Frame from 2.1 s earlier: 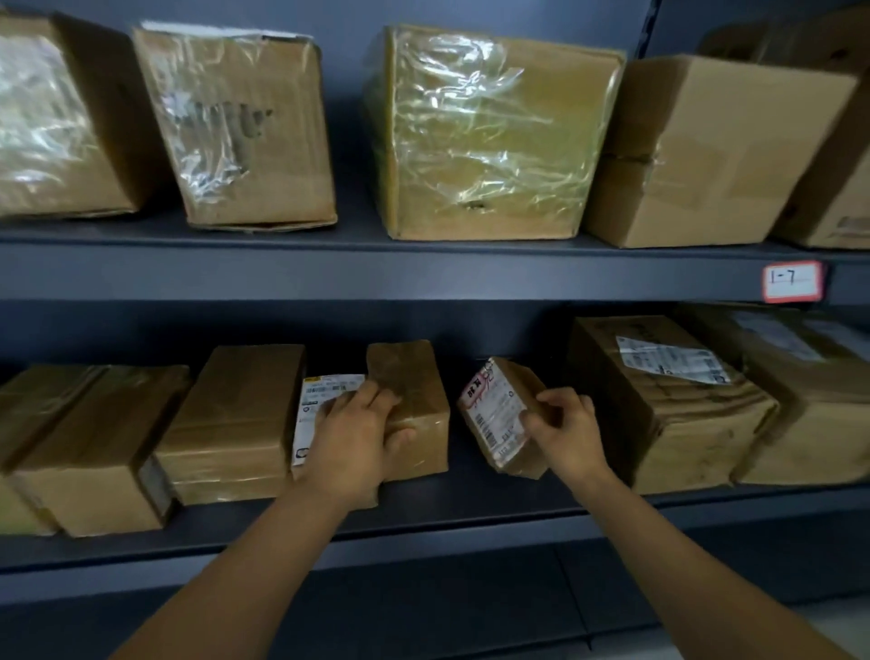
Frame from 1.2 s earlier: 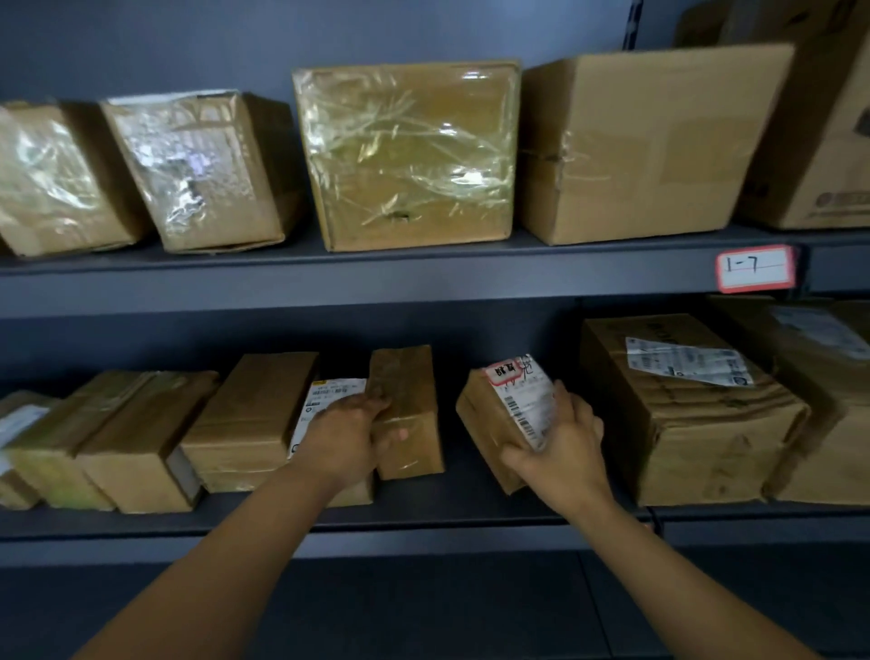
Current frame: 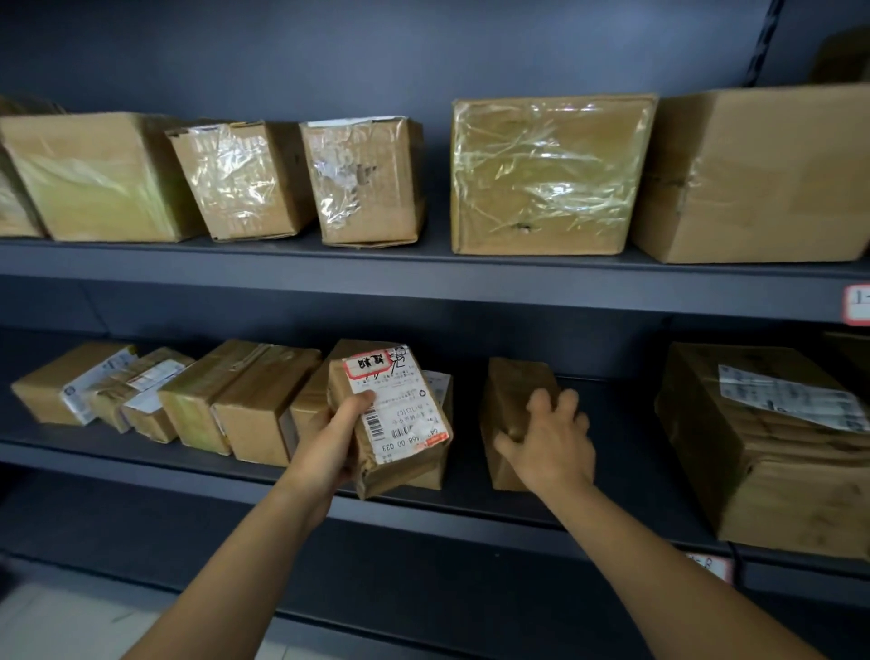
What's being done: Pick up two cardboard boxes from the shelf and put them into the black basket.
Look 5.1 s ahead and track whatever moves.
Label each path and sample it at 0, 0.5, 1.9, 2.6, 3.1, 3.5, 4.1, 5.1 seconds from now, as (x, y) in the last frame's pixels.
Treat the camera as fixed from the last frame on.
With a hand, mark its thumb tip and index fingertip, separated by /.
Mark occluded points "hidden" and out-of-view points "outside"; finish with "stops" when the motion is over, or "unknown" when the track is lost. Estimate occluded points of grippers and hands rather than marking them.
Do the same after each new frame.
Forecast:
small cardboard box with red sticker and scribbled label: (390, 415) (436, 412) (267, 440) (285, 450) (234, 417) (232, 361) (277, 357) (260, 355)
cardboard box with handwritten mark on yellowish label: (521, 419) (575, 433) (611, 438) stops
narrow cardboard box with large white label: (432, 435) hidden (426, 423) (527, 422) (523, 437) stops
medium brown cardboard box with barcode label: (313, 401) (313, 401) (313, 401) (313, 401) (352, 396) (318, 389) (379, 391) (391, 400)
left hand: (372, 394)/(375, 396) (421, 391)/(419, 385) (247, 420)/(256, 418) (268, 425)/(269, 423) (219, 393)/(215, 393) (206, 338)/(224, 343) (264, 328)/(281, 344) (240, 327)/(259, 340)
right hand: (491, 429)/(529, 401) (535, 524)/(535, 487) (399, 457)/(398, 409) (458, 445)/(471, 403) (344, 437)/(351, 385) (280, 424)/(313, 378) (363, 423)/(414, 396) (389, 423)/(431, 372)

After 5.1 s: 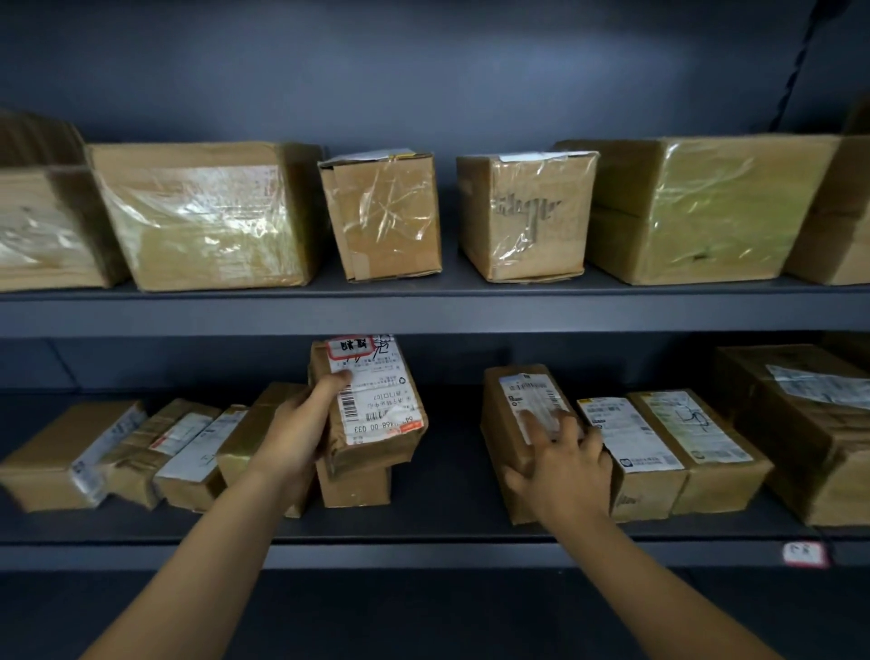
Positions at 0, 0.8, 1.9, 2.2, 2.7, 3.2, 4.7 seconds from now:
small cardboard box with red sticker and scribbled label: (370, 401) (225, 440) (290, 429) (358, 438) (416, 407) (426, 414) hidden
yellow-taped cardboard box with red sticker: (258, 438) (258, 438) (258, 438) (258, 438) (272, 442) (307, 444) hidden
taped brown cardboard box with white label: (355, 474) (344, 431) (402, 448) (369, 461) stops
left hand: (353, 374)/(358, 385) (200, 415)/(218, 417) (268, 410)/(281, 409) (344, 415)/(346, 412) (312, 448)/(257, 414) (275, 453)/(273, 451) unknown
right hand: (500, 457)/(530, 399) (304, 480)/(312, 420) (385, 453)/(398, 417) (354, 469)/(373, 422) (417, 407)/(438, 386) (434, 412)/(442, 408) unknown

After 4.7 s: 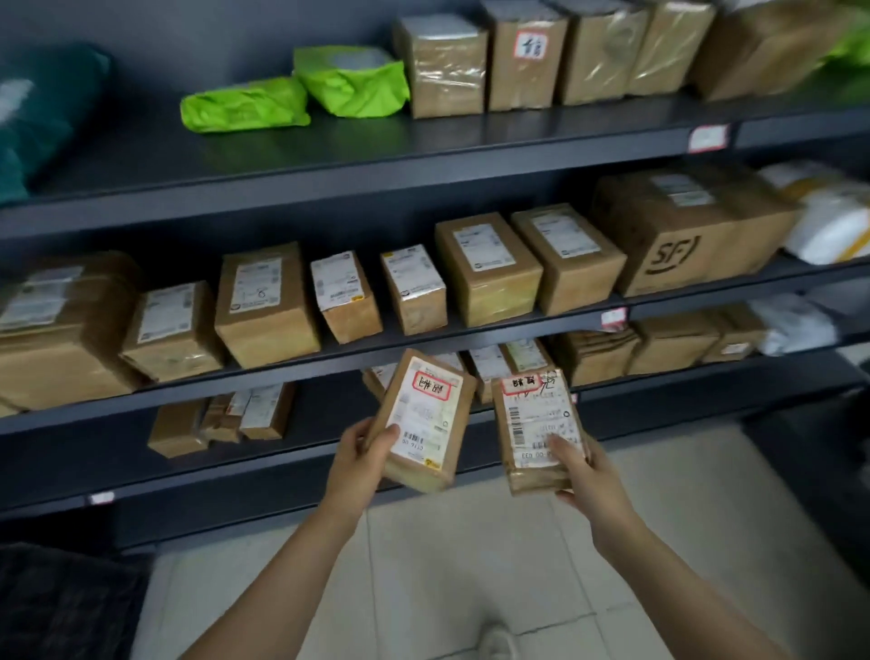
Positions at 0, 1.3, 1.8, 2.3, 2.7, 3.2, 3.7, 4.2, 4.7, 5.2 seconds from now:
small cardboard box with red sticker and scribbled label: (538, 427) hidden hidden outside outside outside outside outside stops
yellow-taped cardboard box with red sticker: (424, 418) hidden outside outside outside outside outside outside outside outside

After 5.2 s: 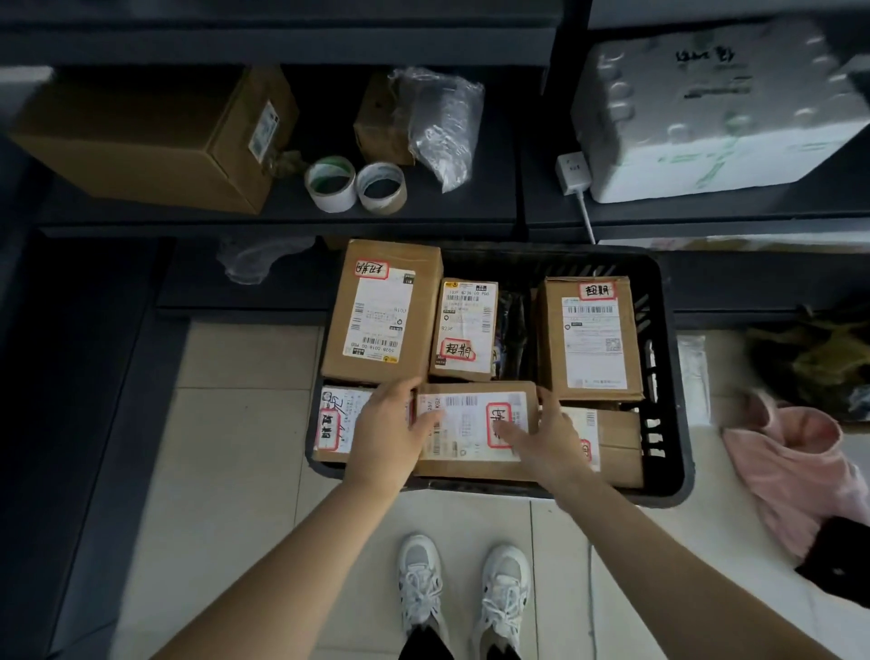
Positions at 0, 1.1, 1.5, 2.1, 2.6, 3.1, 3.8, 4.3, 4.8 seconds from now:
yellow-taped cardboard box with red sticker: (474, 430) outside hidden hidden hidden hidden hidden hidden hidden
left hand: (440, 409)/(422, 374) outside unknown
right hand: (493, 422)/(532, 387) outside unknown

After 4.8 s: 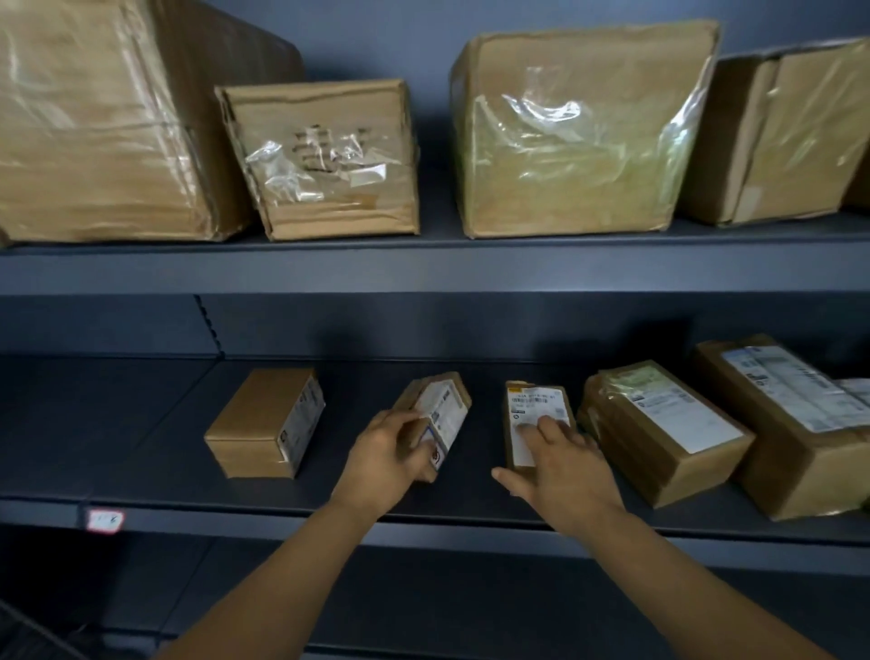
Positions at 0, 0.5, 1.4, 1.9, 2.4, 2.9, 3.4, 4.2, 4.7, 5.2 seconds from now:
small narrow cardboard box with blue sticker: (431, 422) (426, 427) (426, 412) (416, 433) (417, 432) (445, 395) (467, 423) hidden hidden hidden
small cardboard box marked 1-6: (266, 422) (266, 422) (266, 420) (302, 439) (307, 446) (354, 429) (354, 354) (354, 354) hidden hidden
left hand: (429, 438)/(420, 409) (401, 414)/(399, 407) (288, 439)/(254, 407) (278, 433)/(283, 434) (334, 483)/(288, 410) (380, 461)/(336, 403) (392, 463)/(359, 386) unknown
right hand: (492, 463)/(513, 423) (504, 463)/(516, 424) (386, 453)/(402, 423) (403, 454)/(423, 395) (404, 460)/(423, 394) (434, 426)/(473, 367) (465, 476)/(530, 382) unknown

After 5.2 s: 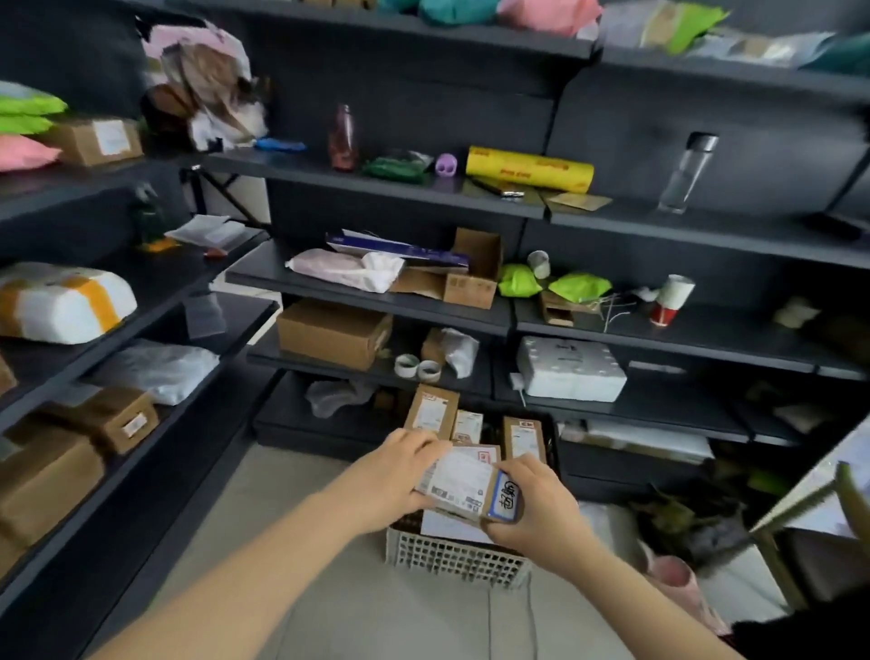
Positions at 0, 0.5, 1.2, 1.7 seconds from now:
small narrow cardboard box with blue sticker: (470, 484) (491, 399) (499, 414) (494, 426)
left hand: (446, 493)/(455, 429) (472, 388)/(487, 362) (442, 416)/(446, 395) (443, 420)/(444, 402)
right hand: (476, 518)/(486, 460) (490, 420)/(506, 400) (496, 418)/(512, 426) (482, 437)/(505, 435)

